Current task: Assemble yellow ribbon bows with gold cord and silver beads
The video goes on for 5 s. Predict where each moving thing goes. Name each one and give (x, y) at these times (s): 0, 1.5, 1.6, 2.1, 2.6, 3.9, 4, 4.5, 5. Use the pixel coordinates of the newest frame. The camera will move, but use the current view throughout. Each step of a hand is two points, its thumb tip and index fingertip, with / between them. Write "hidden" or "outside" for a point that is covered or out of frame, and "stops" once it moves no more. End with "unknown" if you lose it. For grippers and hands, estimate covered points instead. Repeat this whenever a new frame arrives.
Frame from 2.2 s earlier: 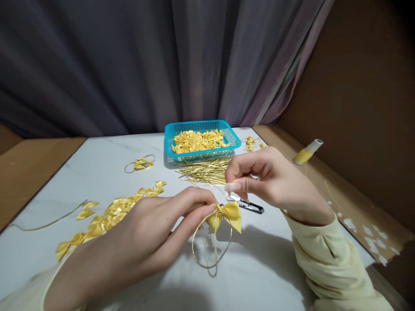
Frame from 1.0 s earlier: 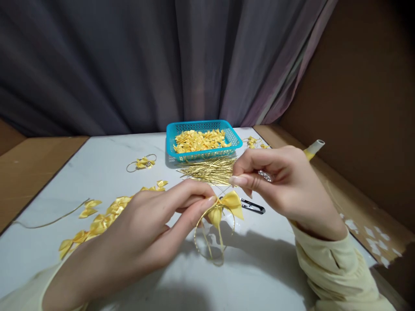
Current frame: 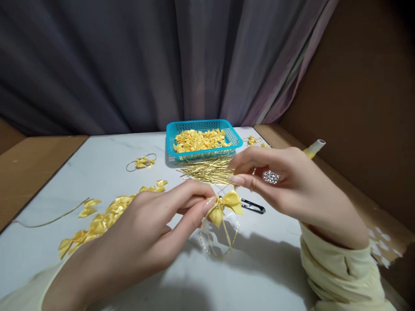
yellow ribbon bow with gold cord loop and bead: (222, 206) (216, 189) (217, 191) (218, 195) (219, 203) (221, 218) (221, 218) (220, 215) (221, 214)
thin sewing needle with thread: (225, 187) hidden hidden hidden hidden (225, 201) (222, 193) (251, 145) (268, 132)
left hand: (205, 205)/(216, 202) (191, 219)/(211, 208) (194, 218)/(211, 210) (197, 215)/(209, 204) (198, 216)/(210, 211) (207, 218)/(213, 222) (209, 215)/(213, 221) (209, 216)/(214, 220) (212, 214)/(218, 221)
right hand: (235, 177)/(235, 181) (221, 202)/(229, 218) (223, 202)/(227, 217) (230, 213)/(234, 225) (235, 205)/(236, 219) (225, 194)/(230, 204) (227, 186)/(231, 195) (255, 148)/(255, 148) (270, 133)/(271, 134)

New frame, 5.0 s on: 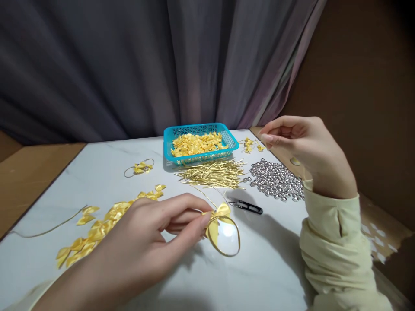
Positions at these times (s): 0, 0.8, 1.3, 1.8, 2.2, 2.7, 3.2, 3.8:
yellow ribbon bow with gold cord loop and bead: (216, 217) (214, 216) (215, 217) (209, 192) (206, 189) (210, 195) (212, 202) (211, 202)
thin sewing needle with thread: (260, 136) hidden hidden hidden hidden hidden (215, 185) (215, 182)
left hand: (207, 217)/(213, 223) (206, 222)/(210, 224) (211, 229)/(218, 223) (208, 195)/(203, 195) (205, 191)/(203, 194) (204, 193)/(205, 200) (208, 197)/(208, 207) (207, 196)/(207, 203)
right hand: (261, 138)/(262, 138) (225, 215)/(223, 213) (223, 213)/(222, 219) (215, 196)/(213, 193) (214, 192)/(211, 181) (221, 194)/(220, 194) (215, 186)/(224, 188) (213, 183)/(226, 184)

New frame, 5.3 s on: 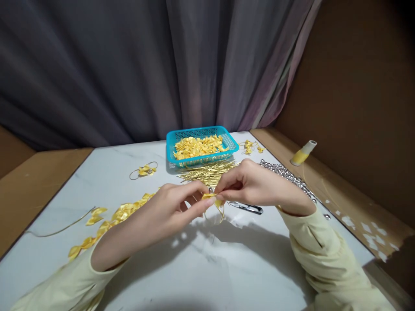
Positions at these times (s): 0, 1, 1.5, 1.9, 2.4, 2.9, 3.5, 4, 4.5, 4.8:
yellow ribbon bow with gold cord loop and bead: (214, 198) (207, 190) (203, 189) (211, 192) (219, 193) (223, 197) (226, 195) (226, 195) (226, 202) (222, 201)
left hand: (213, 202)/(209, 206) (207, 189)/(205, 194) (200, 189)/(198, 196) (208, 194)/(206, 198) (213, 204)/(214, 202) (216, 209)/(217, 207) (219, 207)/(218, 209) (218, 204)/(218, 208) (215, 212)/(219, 213) (214, 209)/(216, 211)
right hand: (222, 197)/(220, 205) (315, 212)/(301, 221) (263, 219)/(260, 213) (219, 217)/(210, 222) (215, 214)/(208, 225) (217, 213)/(216, 238) (219, 212)/(219, 234) (222, 213)/(218, 223) (232, 205)/(235, 211) (236, 216)/(244, 221)

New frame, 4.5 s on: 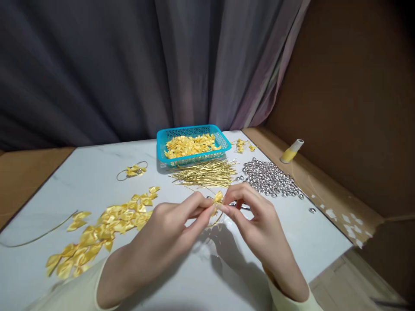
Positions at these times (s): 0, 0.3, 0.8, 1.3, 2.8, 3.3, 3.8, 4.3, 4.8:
yellow ribbon bow with gold cord loop and bead: (217, 201) (214, 200) (221, 219) (221, 205) (228, 215) (228, 217) (225, 222) (229, 225) (226, 218)
thin sewing needle with thread: hidden (224, 219) hidden hidden hidden hidden hidden hidden (236, 229)
left hand: (207, 212)/(210, 212) (206, 208)/(208, 210) (211, 227)/(218, 228) (208, 220)/(213, 221) (214, 228)/(223, 228) (215, 230)/(222, 228) (214, 233)/(222, 236) (217, 238)/(223, 242) (213, 227)/(221, 227)
right hand: (223, 204)/(226, 210) (228, 214)/(235, 219) (217, 204)/(224, 211) (232, 217)/(233, 229) (247, 226)/(233, 235) (243, 230)/(227, 236) (244, 225)/(236, 238) (228, 208)/(229, 220) (246, 225)/(246, 237)

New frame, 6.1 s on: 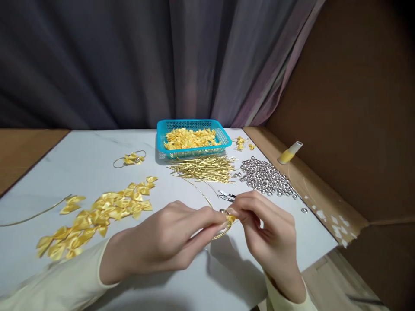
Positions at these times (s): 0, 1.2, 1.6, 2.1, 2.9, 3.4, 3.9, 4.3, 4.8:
yellow ribbon bow with gold cord loop and bead: (229, 219) (219, 192) (218, 191) (218, 189) (220, 192) (225, 213) (226, 217) (226, 212) (229, 208)
left hand: (215, 227)/(225, 228) (217, 195)/(216, 191) (218, 192)/(216, 191) (218, 192)/(216, 190) (216, 193)/(216, 193) (223, 212)/(224, 206) (224, 215)/(221, 209) (228, 212)/(222, 207) (231, 208)/(228, 209)
right hand: (241, 210)/(233, 219) (224, 221)/(219, 224) (218, 218)/(219, 196) (221, 218)/(213, 195) (230, 236)/(227, 214) (228, 203)/(236, 214) (227, 210)/(236, 224) (229, 202)/(242, 219) (230, 200)/(239, 212)

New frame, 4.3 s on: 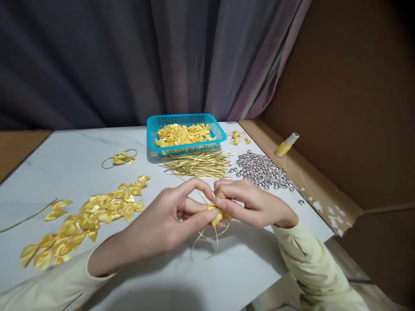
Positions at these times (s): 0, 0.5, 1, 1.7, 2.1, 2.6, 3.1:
yellow ribbon bow with gold cord loop and bead: (217, 213) (221, 209) (225, 209) (224, 209) (224, 211) (223, 210) (222, 207)
left hand: (219, 214)/(212, 208) (222, 208)/(219, 209) (219, 208)/(217, 214) (221, 207)/(215, 211) (222, 213)/(213, 217) (221, 212)/(210, 216) (218, 210)/(209, 217)
right hand: (219, 203)/(234, 220) (221, 200)/(232, 212) (223, 198)/(231, 209) (221, 196)/(231, 206) (222, 191)/(231, 200) (219, 198)/(227, 205) (220, 188)/(230, 196)

